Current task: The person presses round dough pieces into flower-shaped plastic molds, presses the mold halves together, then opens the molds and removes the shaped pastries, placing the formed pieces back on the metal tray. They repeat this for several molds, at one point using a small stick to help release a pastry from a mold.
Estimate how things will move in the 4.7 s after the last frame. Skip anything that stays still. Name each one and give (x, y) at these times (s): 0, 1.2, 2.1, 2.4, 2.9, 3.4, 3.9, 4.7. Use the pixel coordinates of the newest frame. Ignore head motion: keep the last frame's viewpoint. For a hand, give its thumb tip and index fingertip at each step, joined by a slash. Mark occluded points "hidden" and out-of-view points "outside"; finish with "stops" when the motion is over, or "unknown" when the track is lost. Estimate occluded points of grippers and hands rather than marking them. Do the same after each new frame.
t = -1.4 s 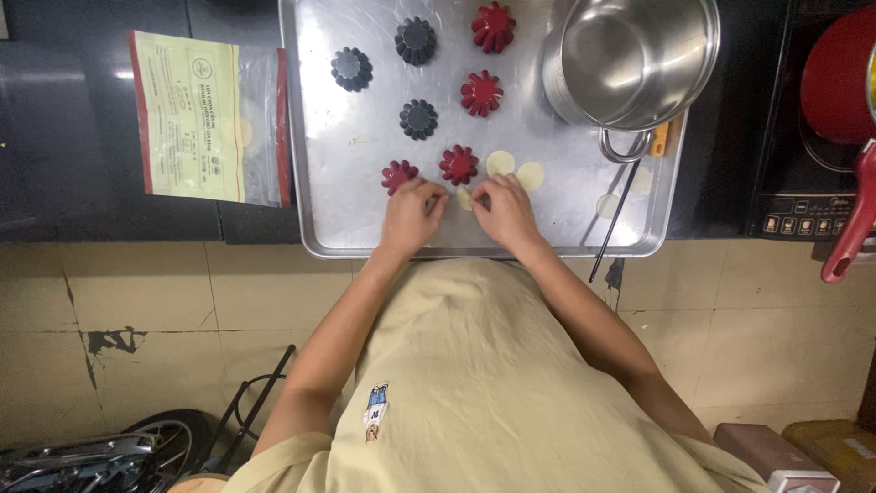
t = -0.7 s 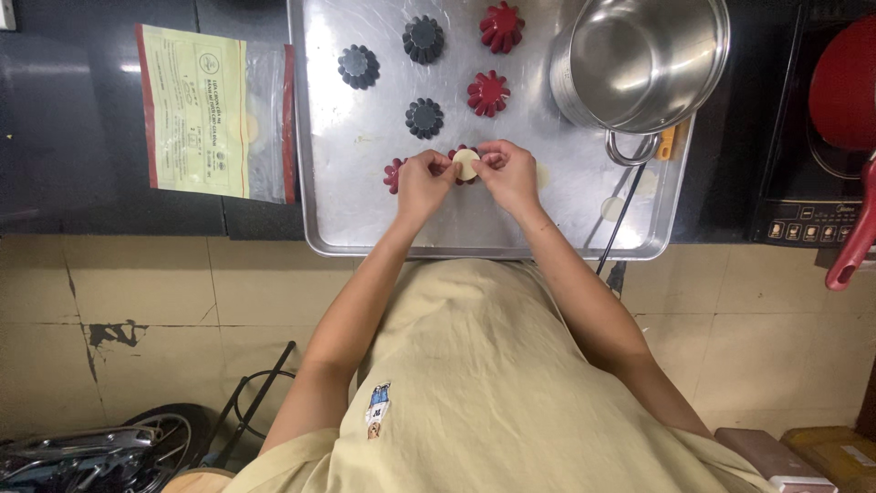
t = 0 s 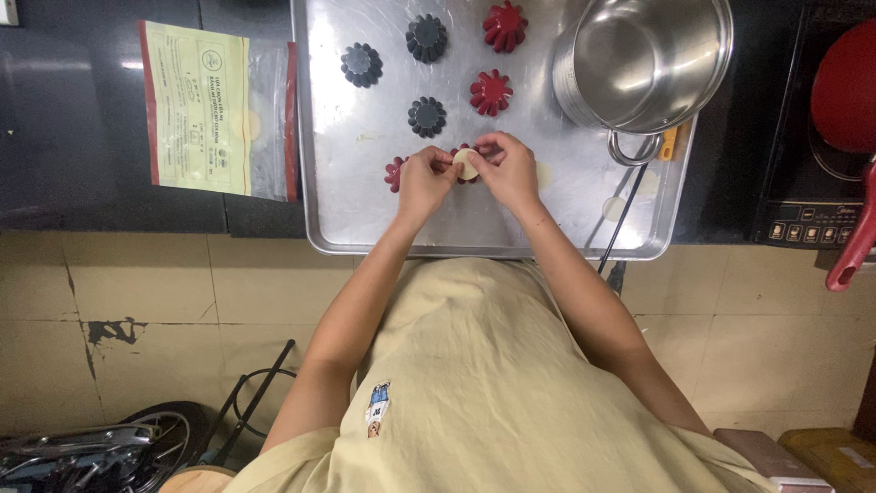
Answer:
red fluted mold: (464, 159) (464, 159) (464, 159) (464, 159) (464, 159) (464, 159) (467, 168) (492, 225)
red fluted mold: (397, 173) (438, 191) (489, 212) (483, 207) (488, 208) (472, 165) (470, 166) (496, 232)
left hand: (462, 161)/(454, 158) (457, 193)/(453, 182) (461, 161)/(454, 151) (470, 159)/(459, 154) (471, 161)/(460, 155) (442, 144)/(446, 148) (459, 156)/(452, 146) (492, 265)/(482, 228)
right hand: (468, 156)/(476, 141) (452, 230)/(453, 180) (481, 229)/(488, 182) (474, 223)/(488, 177) (480, 225)/(488, 176) (471, 186)/(483, 144) (472, 186)/(471, 147) (502, 254)/(519, 233)

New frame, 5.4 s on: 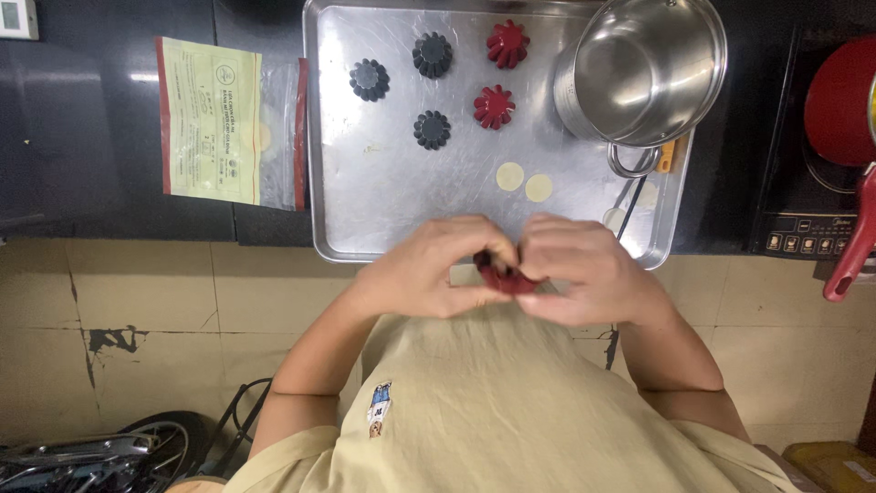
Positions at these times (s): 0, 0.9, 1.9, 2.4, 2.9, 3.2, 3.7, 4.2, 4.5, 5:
red fluted mold: (506, 278) (511, 268) (467, 181) stops
round dough piece: (509, 175) (509, 175) (504, 173) (504, 175) (470, 191) (470, 182) stops
left hand: (508, 301)/(501, 267) (507, 302)/(491, 267) (471, 184)/(460, 159) (459, 189)/(454, 168) (463, 190)/(464, 193) (460, 179)/(456, 182) (457, 180)/(453, 183) (457, 181)/(453, 185) (454, 178)/(450, 180) (446, 185)/(444, 186)
right hand: (514, 292)/(529, 286) (517, 285)/(534, 264) (502, 186)/(512, 169) (507, 174)/(511, 166) (476, 189)/(475, 184) (477, 179)/(480, 174) (477, 176)/(478, 172) (478, 183)/(480, 171) (492, 155)/(512, 126) (481, 135)/(491, 88)

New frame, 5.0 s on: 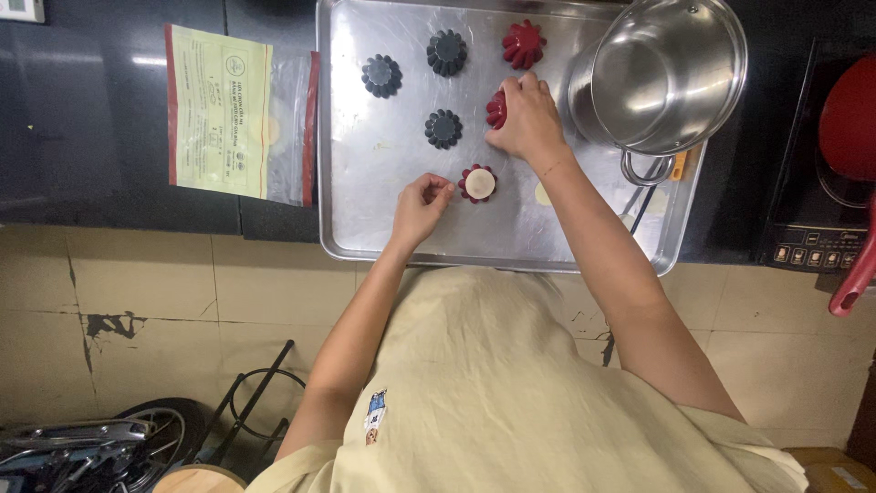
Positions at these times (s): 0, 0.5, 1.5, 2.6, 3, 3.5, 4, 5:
red fluted mold: (476, 183) (476, 183) hidden (523, 295) (524, 307) (527, 308) (519, 300) hidden
red fluted mold: (502, 110) (509, 130) (476, 185) (524, 302) (524, 316) (527, 315) (519, 307) (409, 177)
red fluted mold: (523, 44) (523, 44) (523, 44) (523, 44) (523, 44) (523, 44) (523, 44) (497, 160)
left hand: (453, 184)/(450, 185) (447, 188)/(447, 190) (444, 190)/(445, 194) (509, 319)/(510, 278) (509, 331)/(508, 293) (517, 329)/(502, 297) (509, 327)/(499, 292) (421, 190)/(399, 150)
right hand: (491, 135)/(503, 87) (493, 150)/(503, 115) (475, 206)/(472, 171) (511, 309)/(539, 277) (515, 323)/(539, 285) (522, 319)/(544, 298) (516, 317)/(533, 298) (487, 180)/(487, 139)

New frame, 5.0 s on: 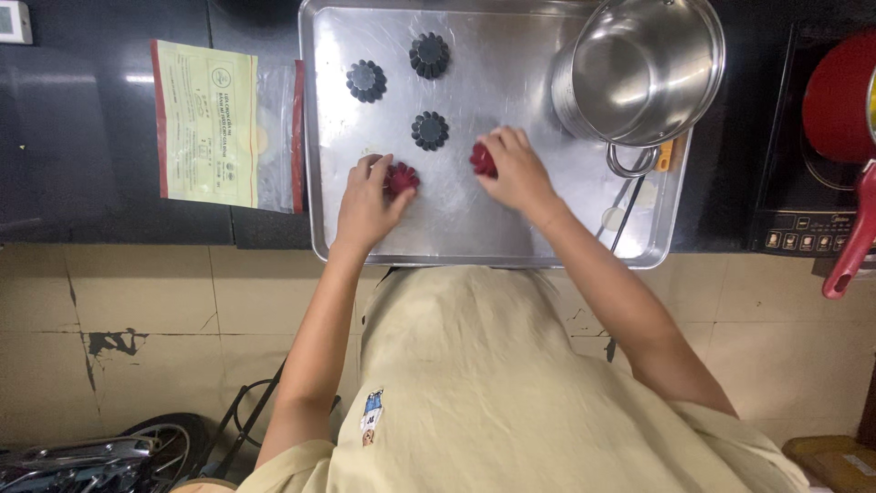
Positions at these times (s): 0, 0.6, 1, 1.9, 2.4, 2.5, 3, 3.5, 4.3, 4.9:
round dough piece: hidden hidden (537, 187) (525, 194) (488, 173) stops
left hand: (412, 192)/(388, 153) (404, 206)/(392, 161) (403, 207)/(394, 158) (462, 209)/(462, 194) (481, 166)/(477, 174) (480, 166)/(475, 174) (479, 168)/(473, 174) (479, 168)/(474, 174) (455, 203)/(450, 203) (414, 208)/(392, 168)
right hand: (478, 180)/(476, 139) (476, 197)/(480, 152) (524, 202)/(540, 161) (524, 200)/(531, 195) (490, 168)/(491, 161) (488, 167)/(490, 161) (489, 165)/(489, 160) (490, 164)/(491, 161) (517, 161)/(517, 162) (417, 207)/(406, 169)

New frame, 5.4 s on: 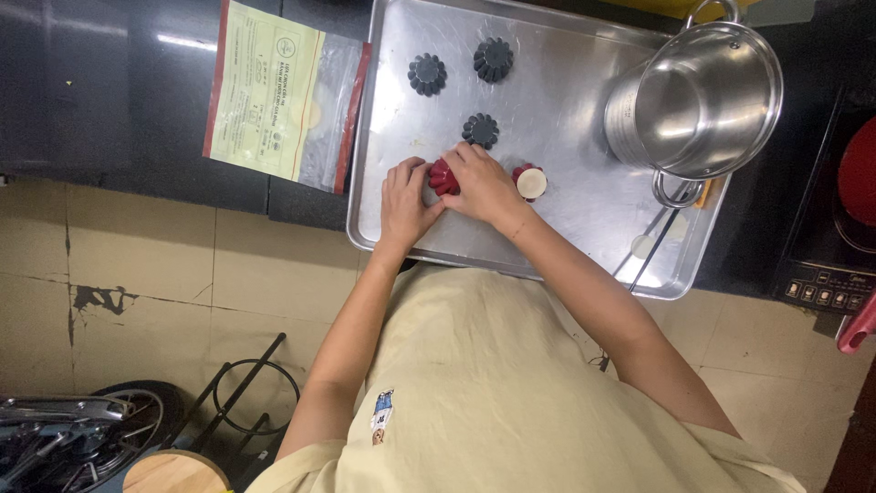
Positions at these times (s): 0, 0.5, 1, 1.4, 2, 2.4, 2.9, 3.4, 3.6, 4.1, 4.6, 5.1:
red fluted mold: hidden hidden (474, 187) hidden hidden hidden hidden hidden hidden hidden hidden (546, 269)
red fluted mold: hidden hidden hidden hidden hidden hidden hidden hidden hidden hidden (554, 239) (545, 274)
red fluted mold: (443, 177) (438, 178) (474, 188) (571, 173) (527, 182) (523, 184) (519, 184) (517, 185) (517, 185) (567, 210) (553, 252) (547, 279)
red fluted mold: (527, 181) (527, 181) (527, 181) (527, 181) (527, 181) hidden hidden hidden hidden (558, 224) (559, 223) (549, 262)
left hand: (444, 204)/(431, 163) (433, 212)/(417, 165) (415, 205)/(421, 178) (449, 205)/(456, 189) (462, 213)/(467, 198) (457, 213)/(462, 200) (456, 213)/(461, 200) (462, 211)/(467, 198) (500, 205)/(488, 180) (546, 228)/(530, 194) (543, 283)/(539, 225) (525, 288)/(544, 253)
right hand: (447, 200)/(444, 157) (442, 202)/(435, 161) (486, 180)/(456, 172) (551, 180)/(552, 159) (517, 202)/(534, 162) (515, 204)/(527, 160) (508, 203)/(518, 166) (504, 200)/(520, 164) (504, 200)/(516, 166) (527, 225)/(579, 173) (550, 296)/(590, 211) (538, 285)/(564, 265)

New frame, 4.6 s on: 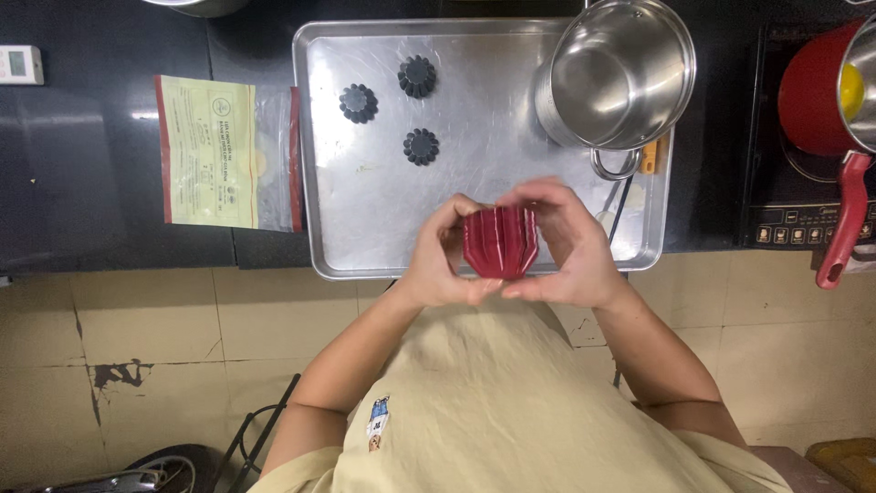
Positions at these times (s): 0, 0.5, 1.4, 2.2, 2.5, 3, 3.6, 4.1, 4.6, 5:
red fluted mold: hidden (498, 267) (514, 322) (507, 291) (501, 278) (506, 210) (494, 215) (556, 210) (585, 223) (565, 221)
red fluted mold: (500, 237) (498, 272) (514, 333) (507, 302) (501, 289) (518, 210) (507, 214) hidden hidden hidden
red fluted mold: (500, 249) (498, 276) (514, 342) (507, 313) (501, 298) (530, 212) (519, 214) (556, 210) (585, 223) (565, 221)
red fluted mold: (500, 220) (498, 260) (514, 309) (507, 283) (501, 269) (494, 209) (482, 214) (465, 220) (451, 223) (452, 224)
round dough piece: hidden hidden hidden hidden hidden hidden hidden (559, 208) (584, 223) (566, 221)
left hand: (500, 281)/(487, 225) (482, 289)/(488, 252) (502, 362)/(499, 322) (497, 328)/(487, 288) (495, 318)/(478, 278) (496, 247)/(472, 170) (494, 243)/(482, 177) (454, 236)/(468, 178) (442, 239)/(452, 189) (453, 235)/(450, 192)
right hand: (506, 293)/(523, 203) (497, 284)/(513, 260) (508, 354)/(528, 304) (519, 317)/(530, 287) (513, 311)/(515, 269) (496, 246)/(500, 172) (500, 253)/(493, 189) (569, 251)/(551, 174) (629, 259)/(588, 180) (596, 268)/(571, 170)

